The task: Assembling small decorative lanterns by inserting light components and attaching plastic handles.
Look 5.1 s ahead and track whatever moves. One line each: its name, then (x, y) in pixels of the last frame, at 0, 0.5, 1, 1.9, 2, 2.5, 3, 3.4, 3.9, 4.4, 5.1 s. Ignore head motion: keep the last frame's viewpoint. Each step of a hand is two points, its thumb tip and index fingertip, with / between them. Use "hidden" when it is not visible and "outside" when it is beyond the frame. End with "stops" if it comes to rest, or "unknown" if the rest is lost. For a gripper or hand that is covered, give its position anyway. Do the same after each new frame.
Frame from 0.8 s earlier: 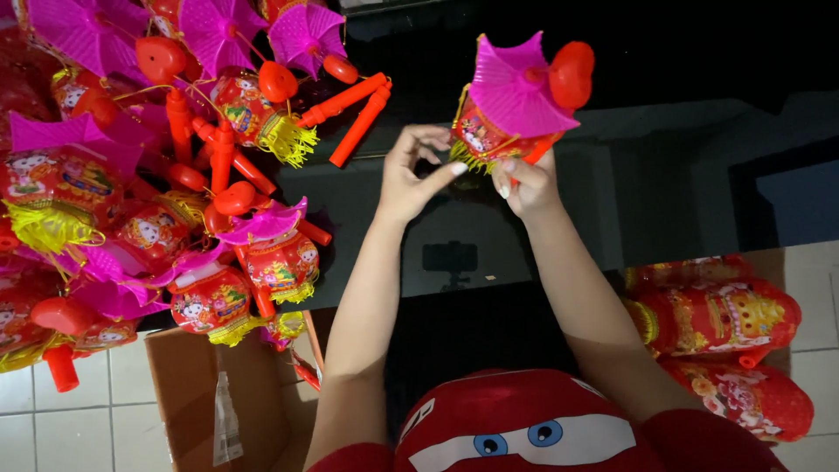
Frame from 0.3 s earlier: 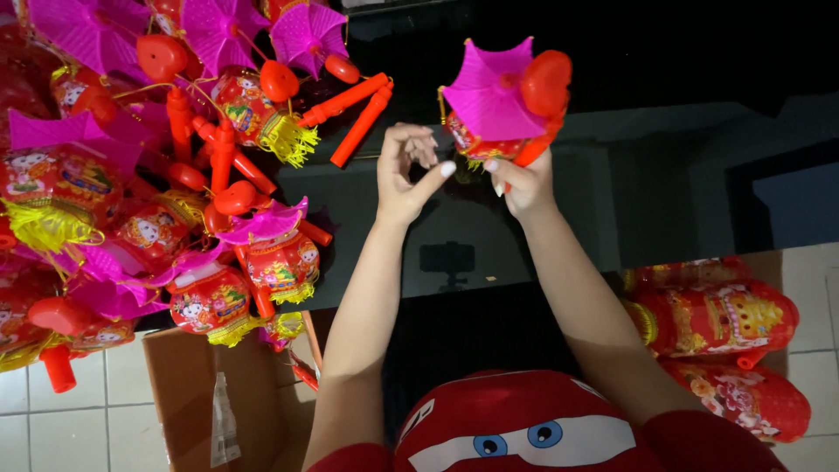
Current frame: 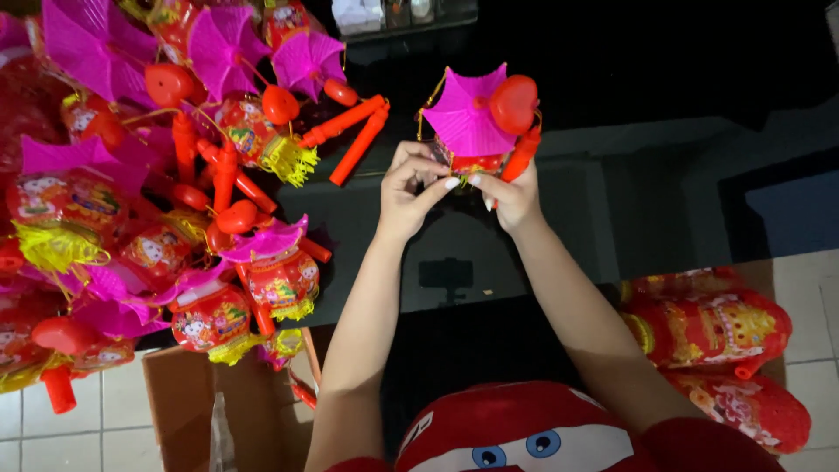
red lantern with magenta roof and red handle: (475, 127) (485, 122) (479, 132) (477, 149) (479, 141) (431, 149) (441, 156) (454, 165) (467, 172) (480, 165) (510, 185)
left hand: (453, 179)/(446, 167) (453, 185)/(455, 173) (424, 157)/(410, 123) (415, 160)/(419, 152) (407, 163)/(409, 142) (465, 191)/(426, 141) (431, 196)/(425, 145) (450, 242)/(477, 200) (449, 205)/(466, 227) (407, 148)/(446, 126) (486, 198)/(495, 191)
right hand: (473, 178)/(490, 157) (477, 176)/(493, 154) (475, 187)/(484, 168) (491, 199)/(483, 159) (483, 198)/(485, 162) (472, 184)/(502, 117) (512, 106)/(515, 93) (497, 127)/(491, 99) (516, 141)/(518, 110) (556, 126)/(550, 99) (594, 137)/(590, 108)

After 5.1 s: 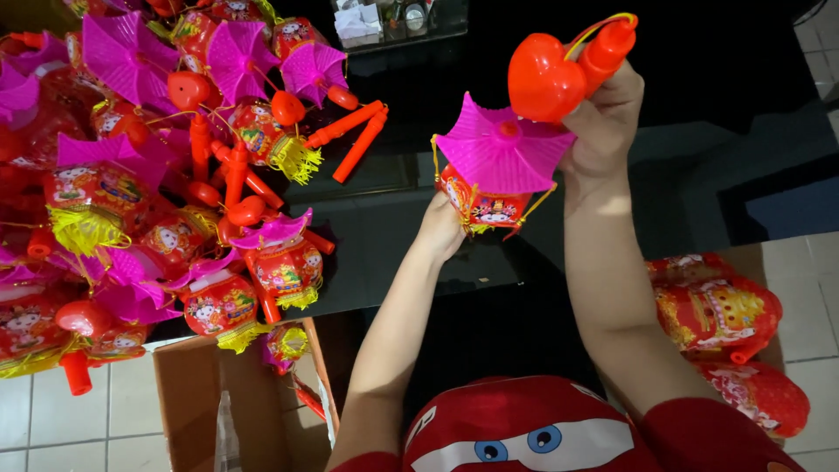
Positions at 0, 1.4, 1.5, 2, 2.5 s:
red lantern with magenta roof and red handle: (498, 164) (564, 151) (559, 151) (496, 173) (457, 168)
left hand: (480, 185)/(489, 180) (450, 183)/(448, 185) (437, 183)/(432, 176) (518, 233)/(457, 157) (480, 223)/(425, 164)
right hand: (563, 100)/(558, 75) (653, 48)/(618, 88) (647, 54)/(617, 79) (578, 112)/(583, 86) (572, 85)/(576, 54)

